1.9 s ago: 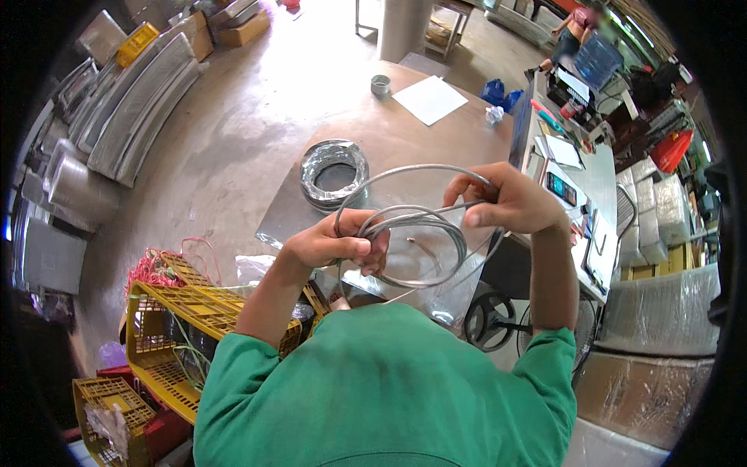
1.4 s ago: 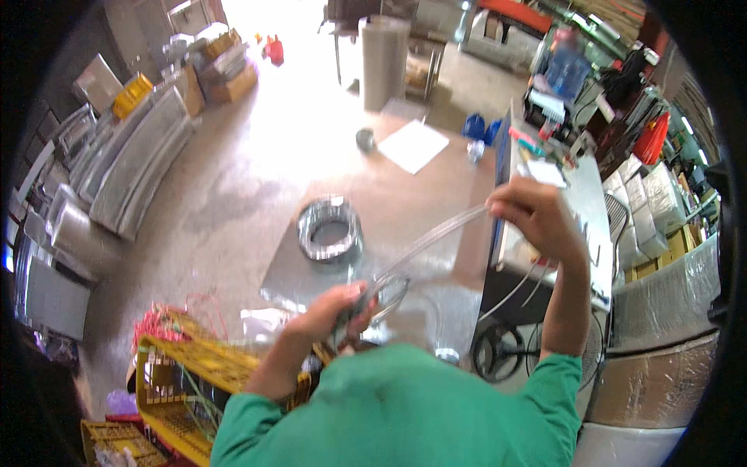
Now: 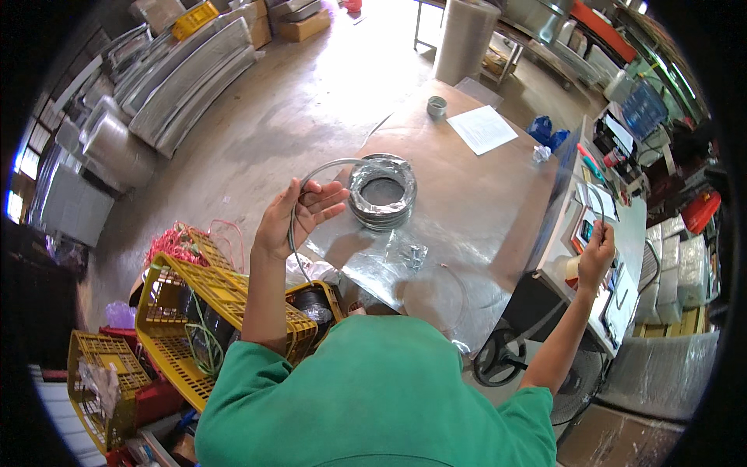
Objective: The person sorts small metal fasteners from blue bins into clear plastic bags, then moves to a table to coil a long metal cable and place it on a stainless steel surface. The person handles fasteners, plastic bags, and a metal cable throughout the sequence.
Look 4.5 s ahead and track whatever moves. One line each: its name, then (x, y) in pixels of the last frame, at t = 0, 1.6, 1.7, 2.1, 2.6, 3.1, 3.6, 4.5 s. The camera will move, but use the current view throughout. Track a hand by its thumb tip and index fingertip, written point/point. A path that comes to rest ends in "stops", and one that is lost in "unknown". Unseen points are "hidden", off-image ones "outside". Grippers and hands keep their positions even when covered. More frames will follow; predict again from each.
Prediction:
long grey steel cable: (333, 163) (444, 210) (444, 210) (456, 234) (462, 266) (453, 267) (462, 273) (444, 237)
left hand: (292, 178)/(318, 189) (461, 209)/(469, 216) (462, 210)/(469, 216) (456, 231)/(455, 242) (420, 273)/(434, 279) (385, 266)/(412, 262) (437, 296)/(435, 300) (429, 172)/(442, 192)
right hand: (598, 222)/(594, 223) (456, 262)/(447, 265) (456, 260)/(446, 265) (453, 273)/(456, 259) (462, 281)/(478, 278) (461, 284)/(471, 285) (465, 294)/(487, 292) (443, 264)/(440, 259)

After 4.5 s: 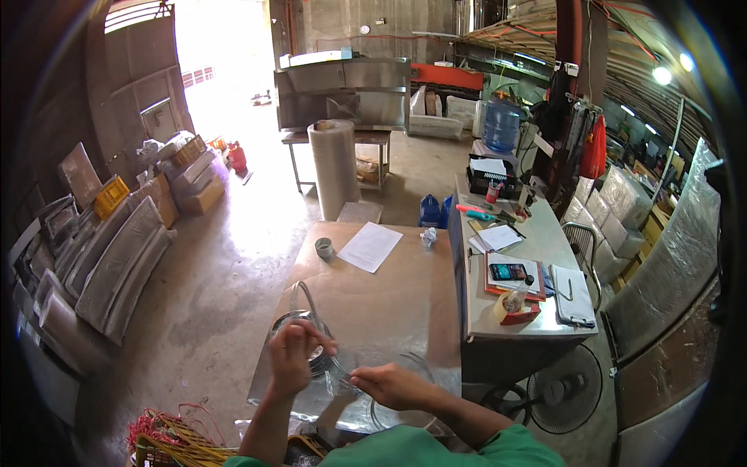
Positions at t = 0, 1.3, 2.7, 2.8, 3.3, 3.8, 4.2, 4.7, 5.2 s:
long grey steel cable: (338, 364) (386, 382) (384, 323) (381, 330) (357, 331) (313, 358) (305, 368) (222, 343) (342, 363)
left hand: (295, 327)/(316, 335) (369, 384)/(351, 435) (380, 391)/(372, 381) (408, 393)/(388, 375) (389, 368)/(373, 363) (318, 386)/(294, 381) (251, 353)/(250, 385) (148, 343)/(168, 380) (288, 356)/(294, 389)
right hand: (354, 383)/(354, 379) (395, 386)/(368, 350) (371, 377)/(363, 372) (374, 382)/(370, 378) (383, 382)/(384, 377) (453, 368)/(455, 366) (461, 359)/(465, 359) (420, 353)/(425, 348) (402, 306)/(390, 321)

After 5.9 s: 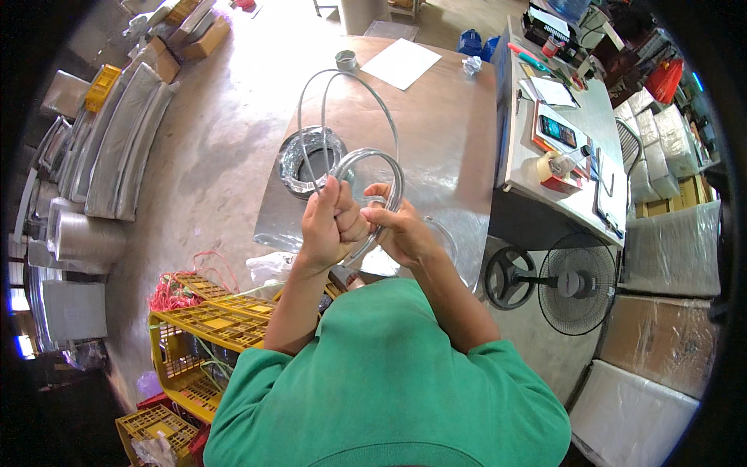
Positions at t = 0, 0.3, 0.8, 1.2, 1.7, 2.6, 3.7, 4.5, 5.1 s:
long grey steel cable: (364, 181) (379, 175) (306, 150) (302, 170) (379, 183) (384, 198) (309, 178) (298, 121) (327, 121)
left hand: (322, 176)/(331, 213) (347, 191)/(352, 227) (242, 155)/(264, 189) (225, 153)/(227, 192) (308, 177)/(313, 217) (329, 187)/(348, 214) (261, 173)/(278, 194) (218, 150)/(246, 180) (273, 133)/(299, 170)
right hand: (369, 206)/(367, 193) (372, 212)/(356, 209) (438, 249)/(425, 245) (497, 255)/(498, 257) (418, 187)/(399, 193) (397, 226)/(378, 222) (472, 228)/(466, 226) (409, 257)/(407, 242) (364, 164)/(381, 170)

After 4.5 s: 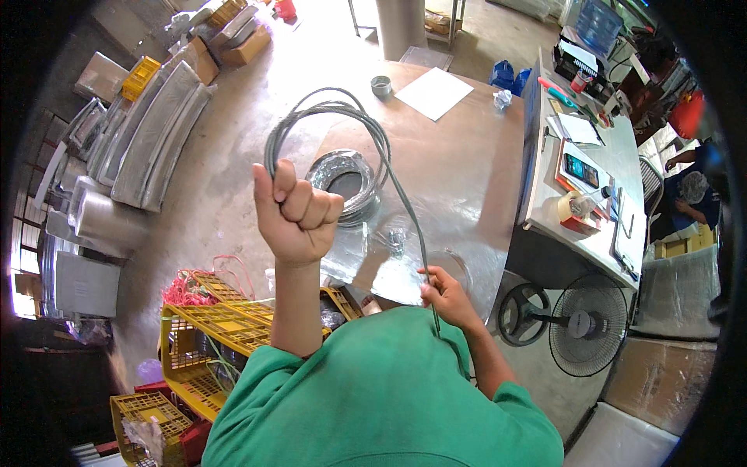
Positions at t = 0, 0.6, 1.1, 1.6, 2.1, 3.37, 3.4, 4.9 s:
long grey steel cable: (330, 146) (357, 151) (339, 169) (352, 161) (372, 175) (370, 160) (368, 159) (388, 153)
left hand: (253, 167)/(277, 199) (305, 158)/(327, 195) (257, 150)/(275, 181) (274, 169)/(287, 197) (300, 189)/(328, 214) (307, 171)/(339, 195) (306, 170)/(338, 194) (312, 153)/(322, 179)
right hand: (424, 286)/(424, 271) (388, 195)/(404, 201) (412, 220)/(415, 218) (451, 223)/(449, 238) (514, 176)/(488, 181) (401, 295)/(403, 268) (401, 300)/(405, 270) (418, 253)/(420, 251)

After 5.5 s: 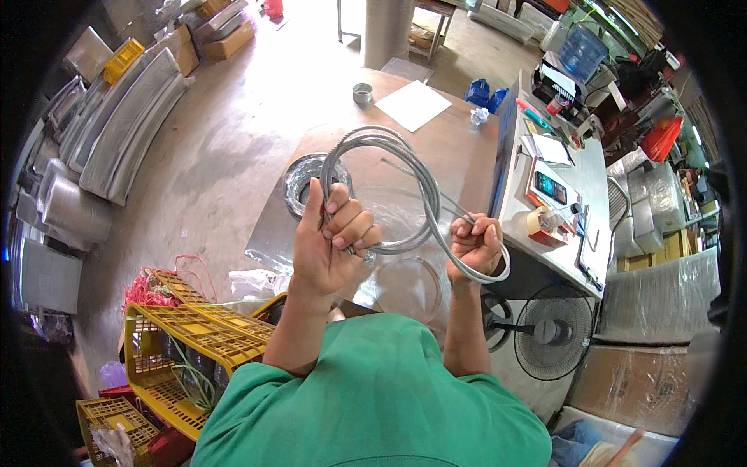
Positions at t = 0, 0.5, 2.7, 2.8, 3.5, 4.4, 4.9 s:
long grey steel cable: (388, 193) (386, 179) (375, 233) (373, 232) (390, 275) (402, 269) (386, 293)
left hand: (310, 179)/(326, 210) (324, 190)/(358, 210) (334, 201)/(349, 218) (328, 200)/(344, 217) (376, 226)/(374, 242) (388, 246)/(383, 231) (376, 255)/(378, 246)
right hand: (494, 226)/(474, 233) (442, 220)/(426, 236) (406, 234)/(383, 240) (411, 237)/(389, 244) (381, 241)/(381, 230) (384, 245)/(382, 242) (380, 274)/(383, 270)

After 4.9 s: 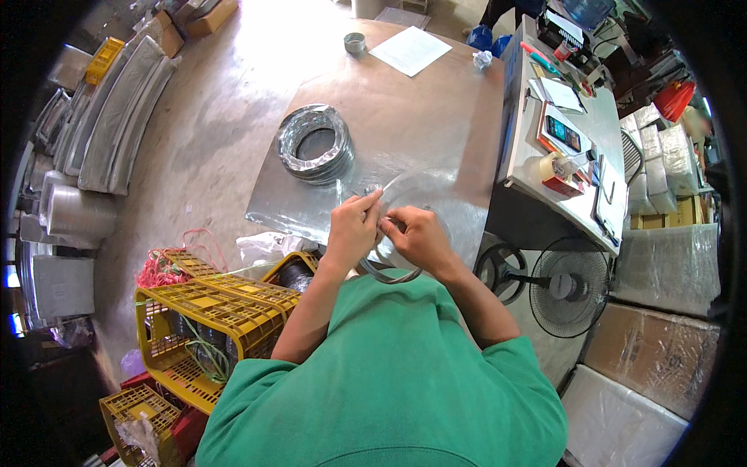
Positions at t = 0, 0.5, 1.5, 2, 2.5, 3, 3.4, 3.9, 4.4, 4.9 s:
long grey steel cable: (391, 245) (384, 270) (381, 269) (380, 269) (377, 265) (373, 261) (375, 253) (384, 234) (376, 245) (366, 261)
left hand: (378, 205)/(380, 194) (375, 237)/(372, 241) (360, 226)/(372, 246) (354, 223)/(358, 214) (374, 233)/(379, 241) (367, 228)/(373, 240) (371, 221)/(370, 229) (372, 208)/(366, 207) (371, 213)/(364, 222) (340, 228)/(348, 245)
right hand: (383, 224)/(386, 221) (378, 251)/(380, 234) (399, 250)/(389, 233) (398, 253)/(387, 236) (388, 240)/(381, 229) (385, 259)/(388, 242) (385, 244)/(389, 238) (382, 227)/(389, 225) (410, 214)/(408, 210) (394, 228)/(387, 241)

